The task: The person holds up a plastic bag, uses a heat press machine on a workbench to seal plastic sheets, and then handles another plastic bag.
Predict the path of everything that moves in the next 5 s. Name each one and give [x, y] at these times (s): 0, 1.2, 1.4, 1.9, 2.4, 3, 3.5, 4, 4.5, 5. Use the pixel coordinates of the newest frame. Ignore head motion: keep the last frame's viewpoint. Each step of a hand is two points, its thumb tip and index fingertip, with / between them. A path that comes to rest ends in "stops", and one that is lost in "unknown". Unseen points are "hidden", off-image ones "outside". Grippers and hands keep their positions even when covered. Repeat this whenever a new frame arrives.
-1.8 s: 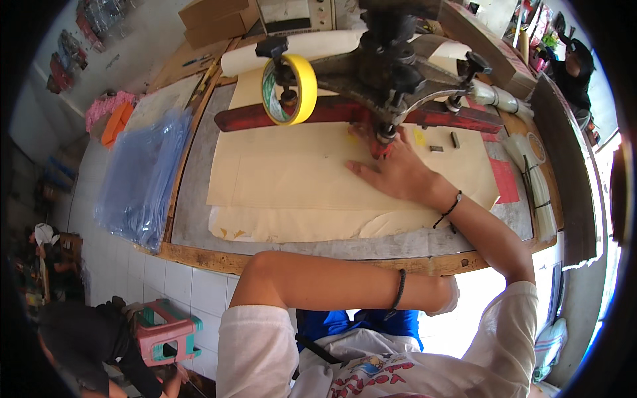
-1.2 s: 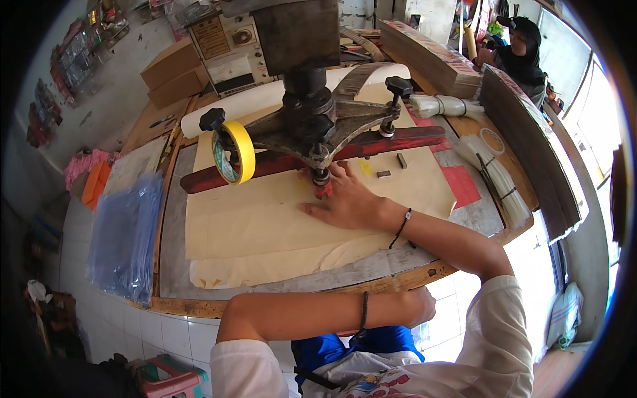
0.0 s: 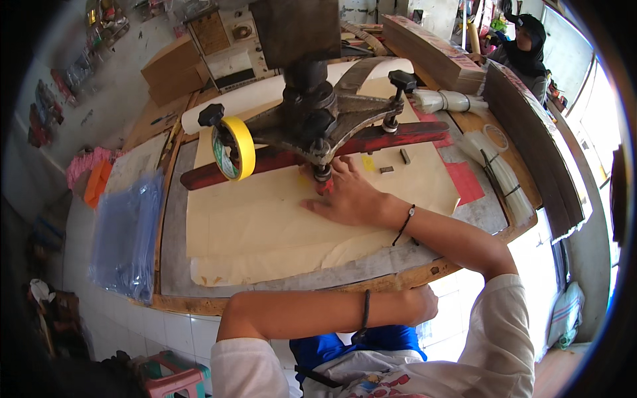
left hand: [412, 312]/[412, 308] [424, 308]/[429, 300] [417, 308]/[421, 303] [413, 307]/[417, 304] [408, 311]/[411, 309] [409, 313]/[409, 309] [419, 304]/[421, 297] [425, 301]/[429, 293] [419, 303]/[423, 299] [424, 310]/[429, 300]
right hand: [305, 205]/[313, 184] [315, 195]/[312, 162] [316, 191]/[311, 168] [312, 188]/[306, 171] [310, 189]/[308, 170] [309, 194]/[309, 177] [318, 192]/[309, 164] stops

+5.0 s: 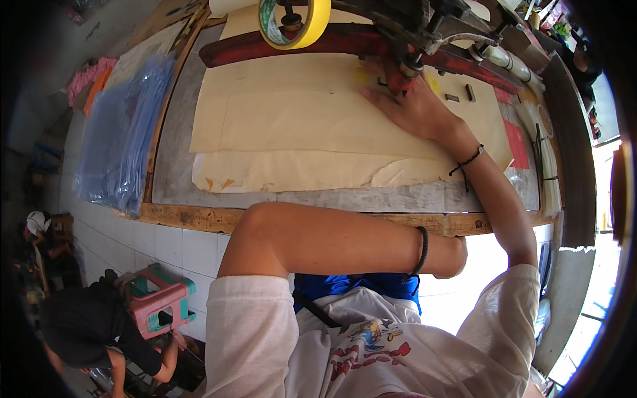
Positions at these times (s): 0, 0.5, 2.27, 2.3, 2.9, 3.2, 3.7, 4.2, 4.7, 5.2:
left hand: [435, 263]/[442, 253] [437, 260]/[444, 252] [424, 262]/[425, 257] [424, 261]/[425, 256] [426, 257]/[430, 249] [433, 256]/[439, 245] stops
right hand: [368, 95]/[368, 65] [365, 95]/[368, 70] [359, 104]/[370, 89] [358, 104]/[370, 88] [364, 107]/[372, 91] [365, 104]/[373, 65] [374, 106]/[373, 67] [371, 104]/[370, 66] [368, 103]/[370, 77] [368, 106]/[368, 73]

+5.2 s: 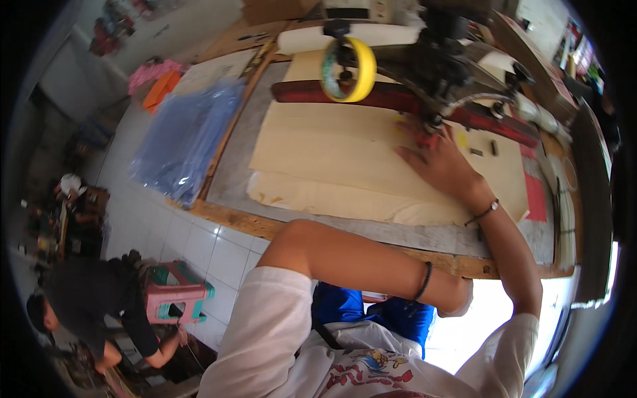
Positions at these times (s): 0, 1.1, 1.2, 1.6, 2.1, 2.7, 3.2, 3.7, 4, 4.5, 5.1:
left hand: [444, 302]/[450, 293] [437, 302]/[444, 295] [438, 302]/[446, 295] [447, 300]/[451, 291] [448, 299]/[452, 293] [446, 301]/[452, 294] [438, 300]/[439, 296] [432, 304]/[432, 302] stops
right hand: [401, 154]/[404, 126] [402, 153]/[408, 128] [404, 154]/[411, 132] [402, 151]/[406, 128] [404, 157]/[404, 132] [403, 162]/[413, 141] [396, 162]/[409, 136] [406, 177]/[410, 146] [414, 182]/[412, 147] [408, 185]/[410, 146] [409, 186]/[412, 142]

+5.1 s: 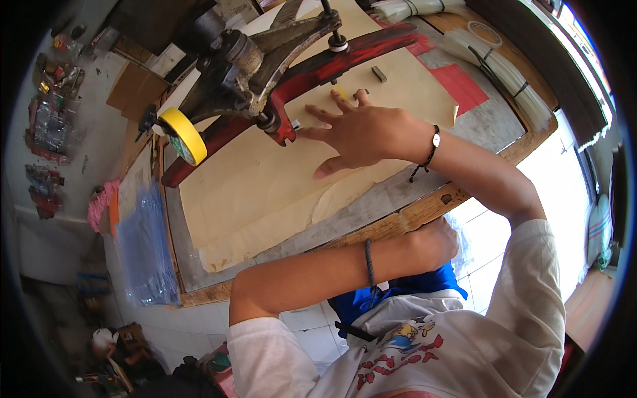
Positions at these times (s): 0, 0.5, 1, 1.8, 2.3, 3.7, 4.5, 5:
left hand: [434, 250]/[429, 248] [441, 239]/[440, 232] [440, 236]/[438, 229] [443, 238]/[439, 232] [445, 238]/[442, 233] [439, 235]/[436, 229] stops
right hand: [319, 176]/[300, 132] [319, 166]/[306, 126] [320, 163]/[308, 123] unknown

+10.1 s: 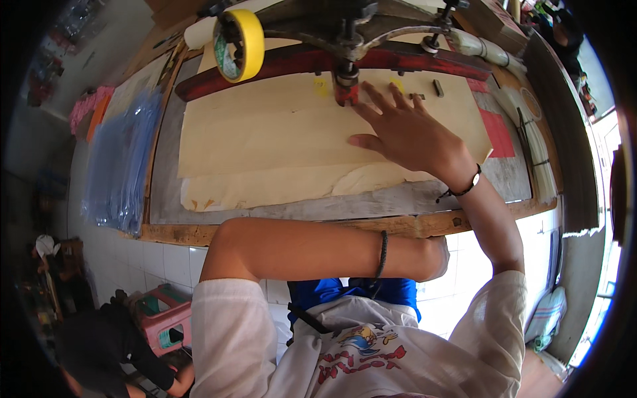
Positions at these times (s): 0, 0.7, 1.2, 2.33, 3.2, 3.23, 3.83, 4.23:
left hand: [429, 254]/[427, 250] [418, 261]/[416, 255] [412, 264]/[410, 260] [428, 254]/[428, 248] [419, 264]/[421, 254] [418, 264]/[420, 255] [421, 260]/[423, 254] [414, 266]/[415, 261]
right hand: [355, 139]/[354, 95] [367, 118]/[393, 79] [369, 111]/[387, 74] [353, 146]/[376, 94] [349, 166]/[355, 115] [348, 169]/[353, 117] [333, 213]/[319, 195] [329, 212]/[326, 203]

